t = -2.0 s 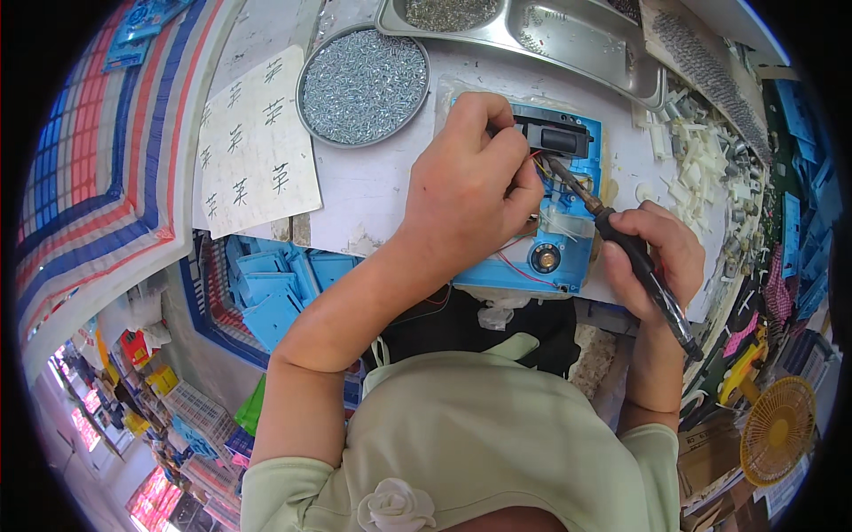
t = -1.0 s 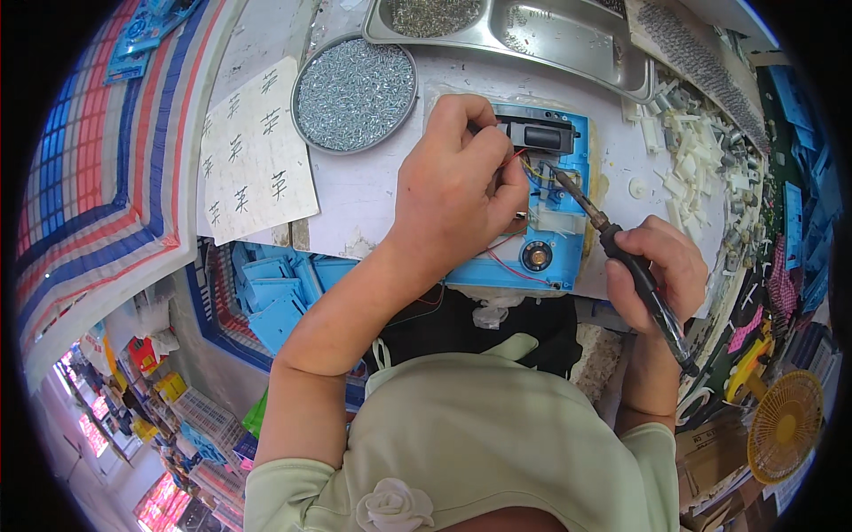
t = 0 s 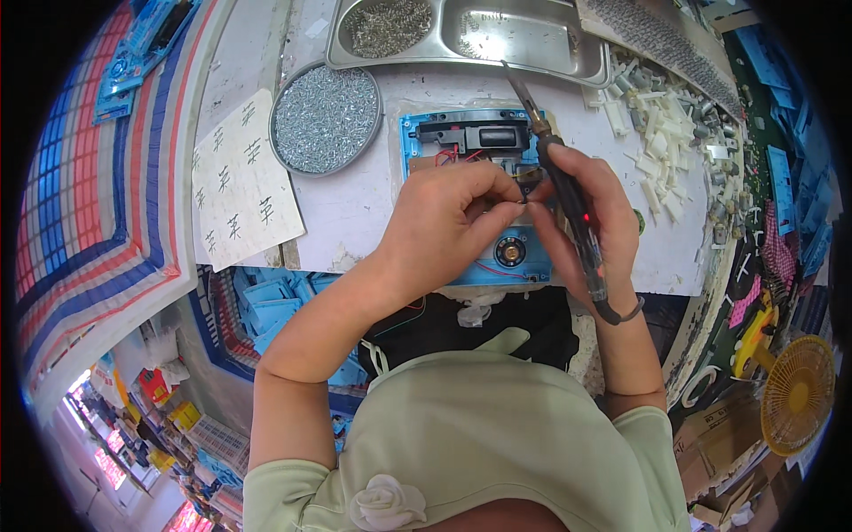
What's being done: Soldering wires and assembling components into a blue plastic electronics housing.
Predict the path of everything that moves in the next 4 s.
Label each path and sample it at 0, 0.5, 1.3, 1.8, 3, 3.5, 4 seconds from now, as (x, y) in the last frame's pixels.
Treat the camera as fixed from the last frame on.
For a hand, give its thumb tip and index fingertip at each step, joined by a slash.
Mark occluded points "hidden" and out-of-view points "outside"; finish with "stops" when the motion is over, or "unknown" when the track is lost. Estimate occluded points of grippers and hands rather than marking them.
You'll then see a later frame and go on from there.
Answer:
soldering iron with black handle: (560, 180) (632, 238) (611, 258) (608, 297) (633, 297) (625, 294) (609, 301)
left hand: (511, 214)/(509, 202) (489, 238)/(501, 227) (493, 239)/(502, 229) (490, 238)/(502, 228) (490, 239)/(502, 229) (493, 246)/(509, 234) (493, 254)/(507, 238)
right hand: (534, 207)/(547, 151) (601, 273)/(620, 224) (578, 281)/(602, 243) (596, 303)/(598, 278) (626, 305)/(639, 275) (618, 301)/(629, 274) (597, 305)/(602, 281)

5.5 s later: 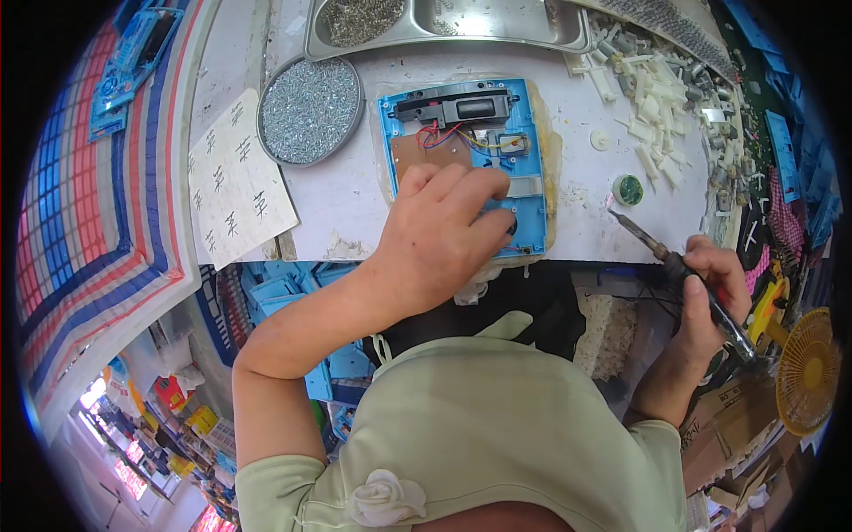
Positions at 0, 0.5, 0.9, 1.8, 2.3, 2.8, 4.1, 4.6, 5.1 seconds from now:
soldering iron with black handle: (687, 279) (788, 369) (775, 276) hidden hidden hidden hidden hidden hidden
left hand: (490, 240)/(506, 223) (462, 238)/(464, 200) (431, 222)/(429, 194) (513, 188)/(513, 151) (526, 176)/(515, 150) (518, 148)/(506, 136) (480, 138)/(465, 118) (483, 164)/(489, 137) (380, 146)/(395, 111)
right hand: (684, 281)/(691, 255) (794, 377)/(797, 369) (786, 294)/(785, 277) (549, 130)/(564, 134) (559, 115)/(580, 124) (559, 126)/(584, 140) (772, 118)/(772, 115) unknown

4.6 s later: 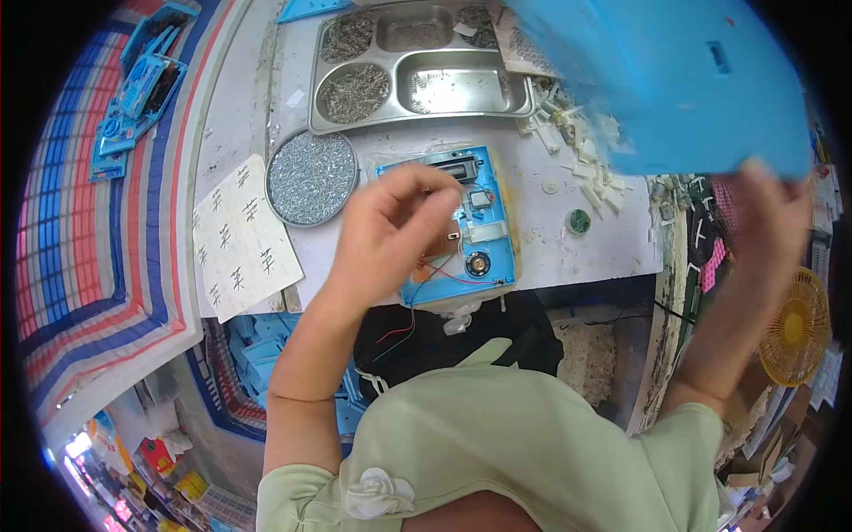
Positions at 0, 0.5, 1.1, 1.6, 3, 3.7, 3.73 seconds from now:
blue plastic back cover: (679, 82) (429, 174) (444, 224) stops
left hand: (460, 215)/(462, 194) (386, 205)/(391, 178) (430, 254)/(382, 198) (406, 252)/(384, 214) (364, 206)/(363, 198) (382, 197)/(384, 190) (381, 198)/(384, 190)
right hand: (742, 155)/(741, 121) (528, 215)/(528, 138) (503, 256)/(495, 214) (504, 255)/(488, 221) (487, 147)/(483, 139) (508, 183)/(496, 168) (507, 194)/(495, 179)

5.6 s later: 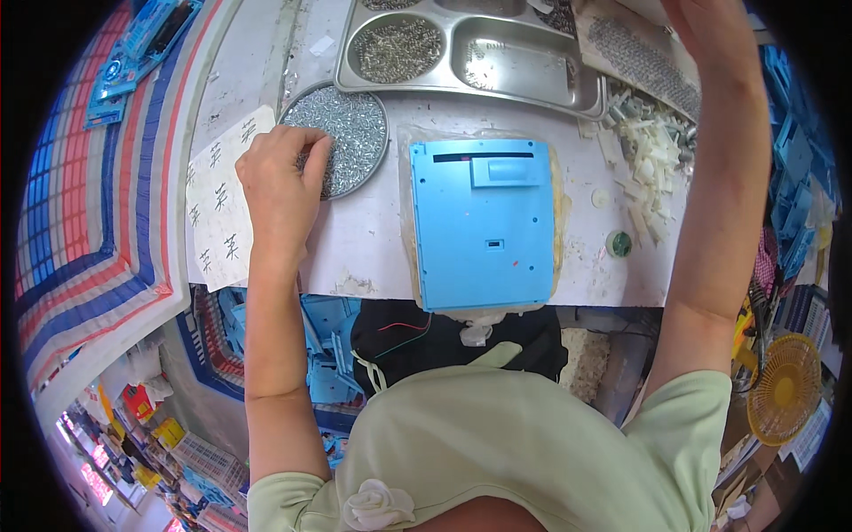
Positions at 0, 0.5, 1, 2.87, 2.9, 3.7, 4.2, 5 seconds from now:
gray electric screwdriver: hidden (749, 174) (752, 313) (693, 358) (717, 341) (708, 145) (763, 319) (750, 321)
left hand: (327, 140)/(317, 141) (314, 127)/(308, 130) (504, 259)/(506, 257) (493, 273)/(495, 260) (494, 272)/(495, 259) (495, 277)/(492, 269) (485, 272)/(488, 264) (450, 285)/(451, 270)

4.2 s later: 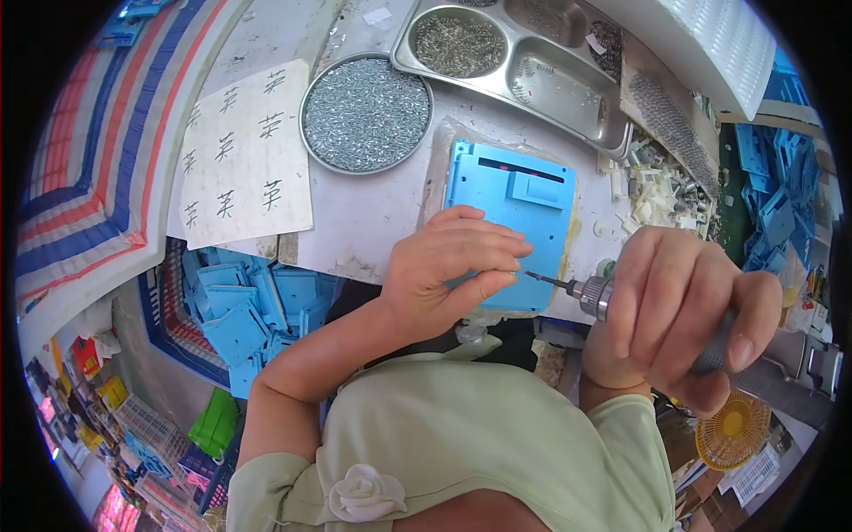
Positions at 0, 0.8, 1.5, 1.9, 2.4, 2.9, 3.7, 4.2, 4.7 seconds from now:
gray electric screwdriver: (739, 352) (724, 369) (698, 275) (692, 286) (693, 209) (630, 129) (659, 311) (614, 362) (570, 367)
left hand: (503, 278)/(510, 271) (475, 285)/(480, 271) (455, 241)/(450, 221) (467, 244)/(465, 228) (452, 217)/(443, 207) (490, 265)/(473, 264) (470, 250)/(467, 239) (413, 202)/(409, 183) (375, 128)/(369, 124)
right hand: (689, 430)/(733, 364) (671, 448)/(720, 367) (671, 327)/(685, 219) (658, 336)/(673, 228) (645, 210)/(638, 119) (477, 104)/(501, 98) (575, 317)/(590, 217) (510, 366)/(544, 282) (423, 309)/(444, 295)

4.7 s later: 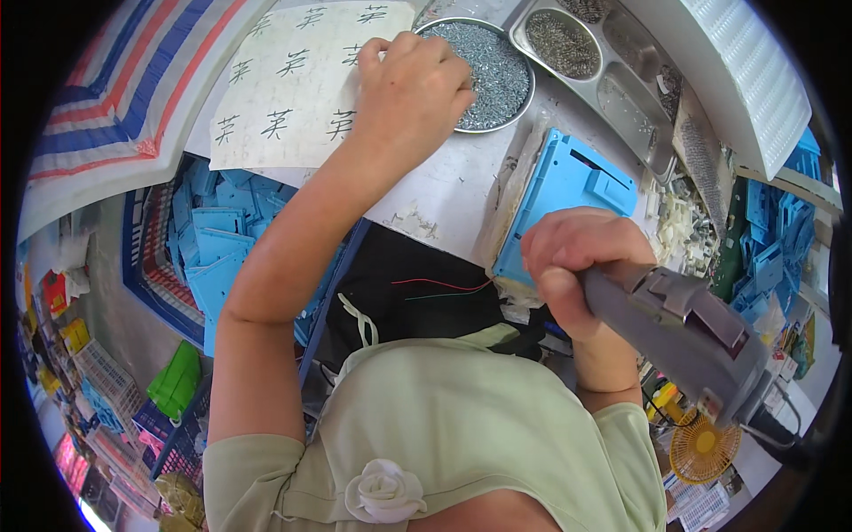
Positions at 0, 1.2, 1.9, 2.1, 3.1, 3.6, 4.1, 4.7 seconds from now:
blue plastic back cover: (566, 210) (566, 210) (566, 210) (566, 210) (212, 287) hidden hidden hidden
gray electric screwdriver: (666, 332) (665, 373) (727, 319) (725, 284) (766, 300) (770, 290) (769, 282) (761, 218)
left hand: (465, 93)/(459, 87) (454, 214)/(504, 154) (560, 252)/(585, 244) (554, 252)/(581, 243) (225, 292)/(233, 289) unknown
right hand: (526, 270)/(557, 259) (549, 347)/(583, 319) (704, 282)/(724, 259) (695, 245)/(708, 223) (747, 294)/(761, 249) (750, 282)/(755, 238) (758, 266)/(775, 255) (634, 232)/(612, 192)

